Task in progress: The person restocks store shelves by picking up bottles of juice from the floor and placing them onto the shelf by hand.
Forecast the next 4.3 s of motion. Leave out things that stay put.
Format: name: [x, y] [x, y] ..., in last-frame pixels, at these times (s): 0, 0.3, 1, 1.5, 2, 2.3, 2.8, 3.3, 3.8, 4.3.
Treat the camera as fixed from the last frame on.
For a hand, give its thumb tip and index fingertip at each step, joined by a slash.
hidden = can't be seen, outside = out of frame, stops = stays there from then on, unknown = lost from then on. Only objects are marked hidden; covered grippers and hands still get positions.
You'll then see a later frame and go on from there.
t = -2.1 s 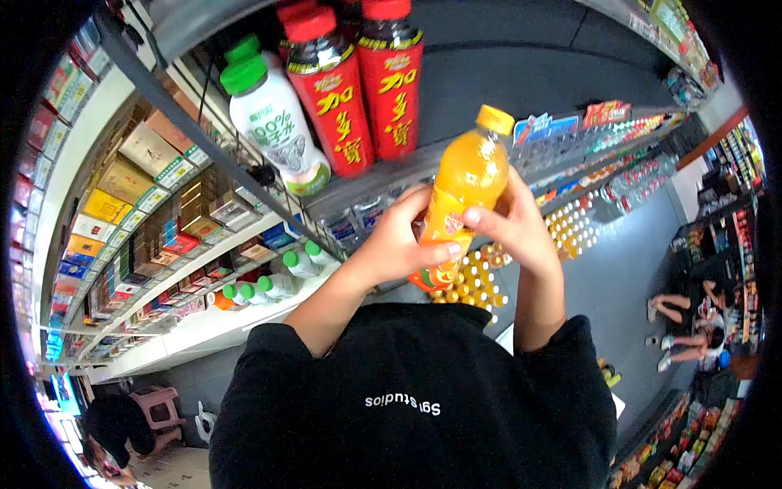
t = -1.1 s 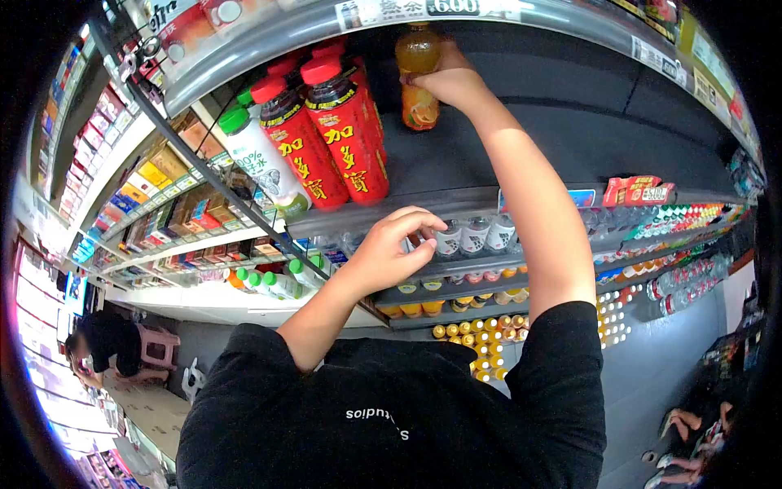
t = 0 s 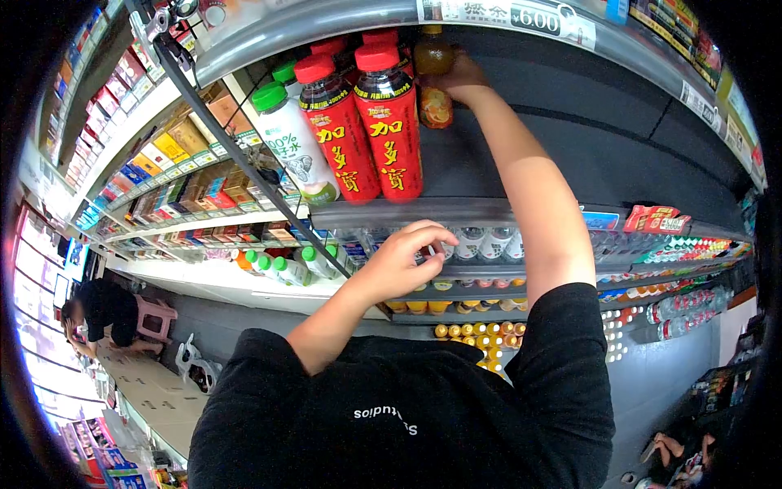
orange juice bottle with yellow cap: hidden hidden hidden hidden [451, 378] [451, 378] [451, 376] [478, 384] [532, 370] [521, 324]
left hand: [439, 258]/[453, 244] [437, 258]/[451, 243] [437, 262]/[452, 249] [473, 307]/[486, 301] [435, 352]/[436, 353] [417, 359]/[419, 361] [418, 353]/[421, 352] [447, 385]/[471, 372] [500, 391]/[532, 351] [503, 356]/[512, 301]
right hand: [418, 79]/[427, 56] [424, 96]/[430, 69] [431, 115]/[437, 93] [572, 220]/[569, 206] [462, 389]/[461, 390] [441, 378]/[447, 383] [439, 380]/[447, 382] [484, 392]/[484, 385] [558, 370]/[575, 336] [552, 324]/[568, 288]

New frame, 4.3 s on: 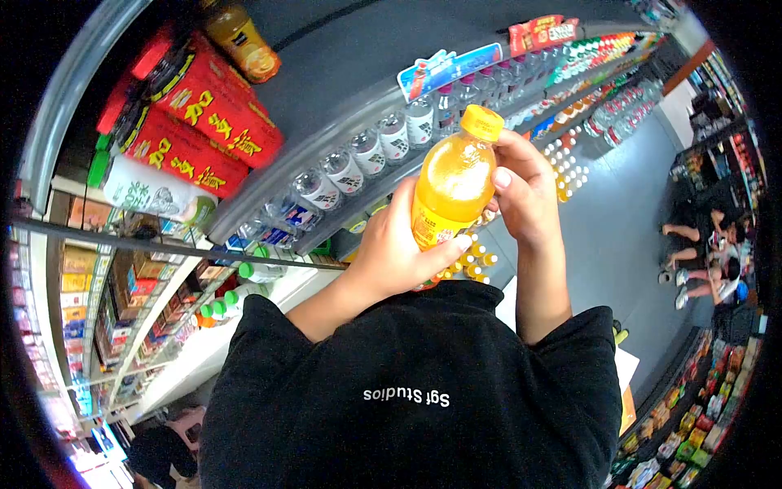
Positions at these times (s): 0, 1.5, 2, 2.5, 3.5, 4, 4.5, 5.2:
orange juice bottle with yellow cap: [452, 193] [275, 39] [268, 44] [248, 49] stops
left hand: [463, 238]/[435, 178] [312, 178]/[289, 150] unknown
right hand: [489, 173]/[483, 129] [254, 55]/[291, 2] [277, 85]/[288, 48] [259, 88]/[271, 48] [348, 56]/[344, 45] [486, 249]/[483, 251] [435, 285]/[443, 282] [451, 275]/[457, 271]

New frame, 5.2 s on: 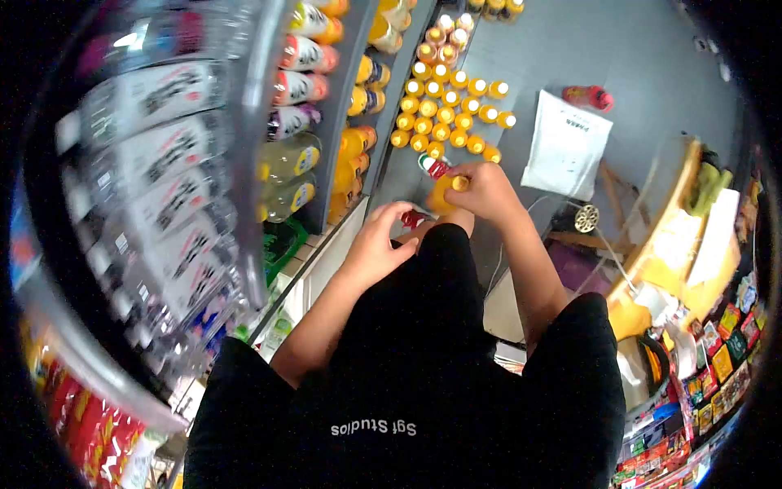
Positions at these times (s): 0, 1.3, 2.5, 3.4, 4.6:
orange juice bottle with yellow cap: [447, 193] outside hidden hidden hidden
left hand: [414, 242]/[407, 210] outside/[116, 471] outside/[112, 483] [160, 473]/[125, 464] unknown

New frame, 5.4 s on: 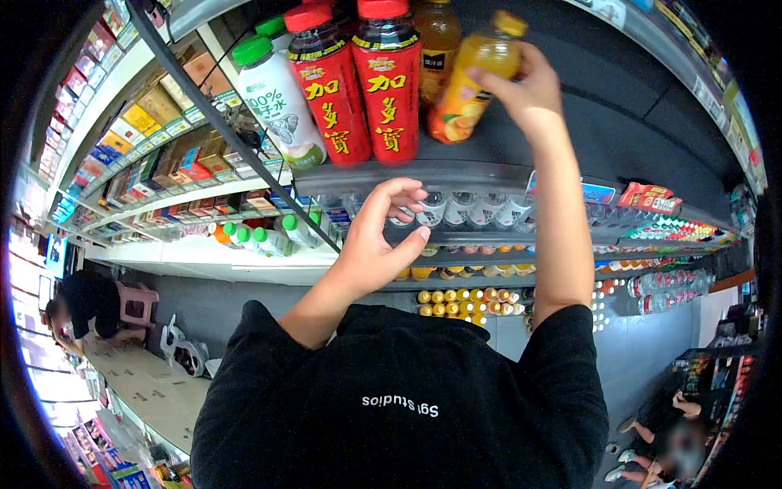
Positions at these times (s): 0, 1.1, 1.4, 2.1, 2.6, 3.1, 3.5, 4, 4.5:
orange juice bottle with yellow cap: [475, 79] [445, 76] [444, 76] [444, 75] [443, 73] stops
right hand: [471, 71]/[495, 46] [428, 70]/[459, 39] [438, 61]/[465, 42] [437, 86]/[452, 62] [438, 121]/[453, 86] [434, 115]/[448, 86] stops

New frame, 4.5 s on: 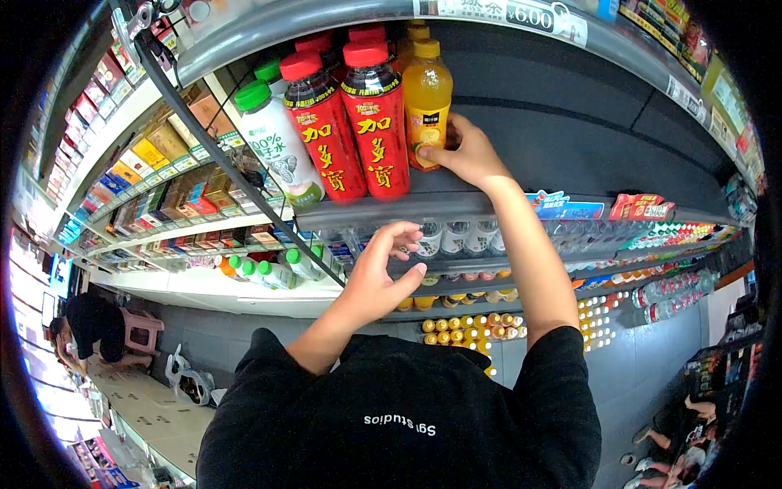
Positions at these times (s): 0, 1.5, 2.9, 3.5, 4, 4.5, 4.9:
orange juice bottle with yellow cap: [426, 105] [440, 113] [438, 105] [430, 104] [427, 105] [427, 105] [435, 134]
right hand: [422, 151]/[436, 123] [427, 169]/[445, 131] [435, 157]/[449, 128] [423, 158]/[438, 126] [421, 160]/[434, 125] [419, 159]/[432, 124] [522, 194]/[524, 180]

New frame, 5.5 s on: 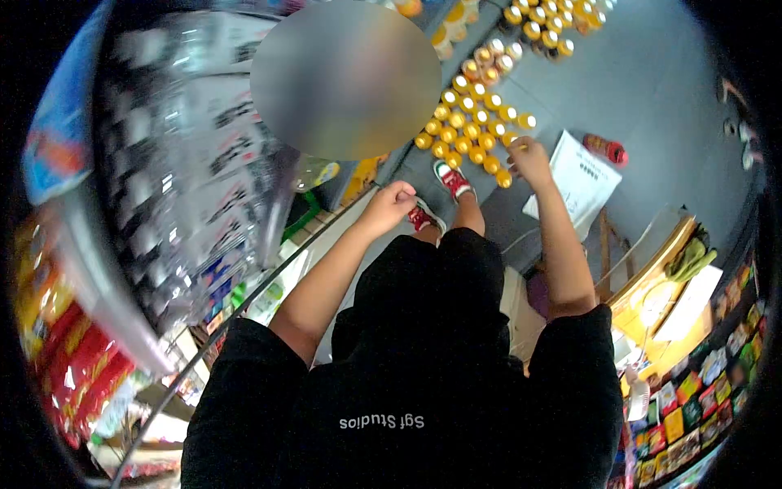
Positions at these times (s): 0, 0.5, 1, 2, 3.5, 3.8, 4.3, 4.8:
orange juice bottle with yellow cap: [503, 178] [501, 174] [502, 197] hidden hidden hidden hidden hidden
left hand: [413, 202]/[412, 194] [444, 180]/[443, 178] [462, 216]/[465, 192] outside/[160, 466] [137, 369]/[116, 343] [142, 370]/[120, 342] [135, 362]/[102, 340] [136, 357]/[101, 334]
right hand: [507, 147]/[509, 149] [496, 178]/[509, 174] [515, 196]/[521, 196] unknown

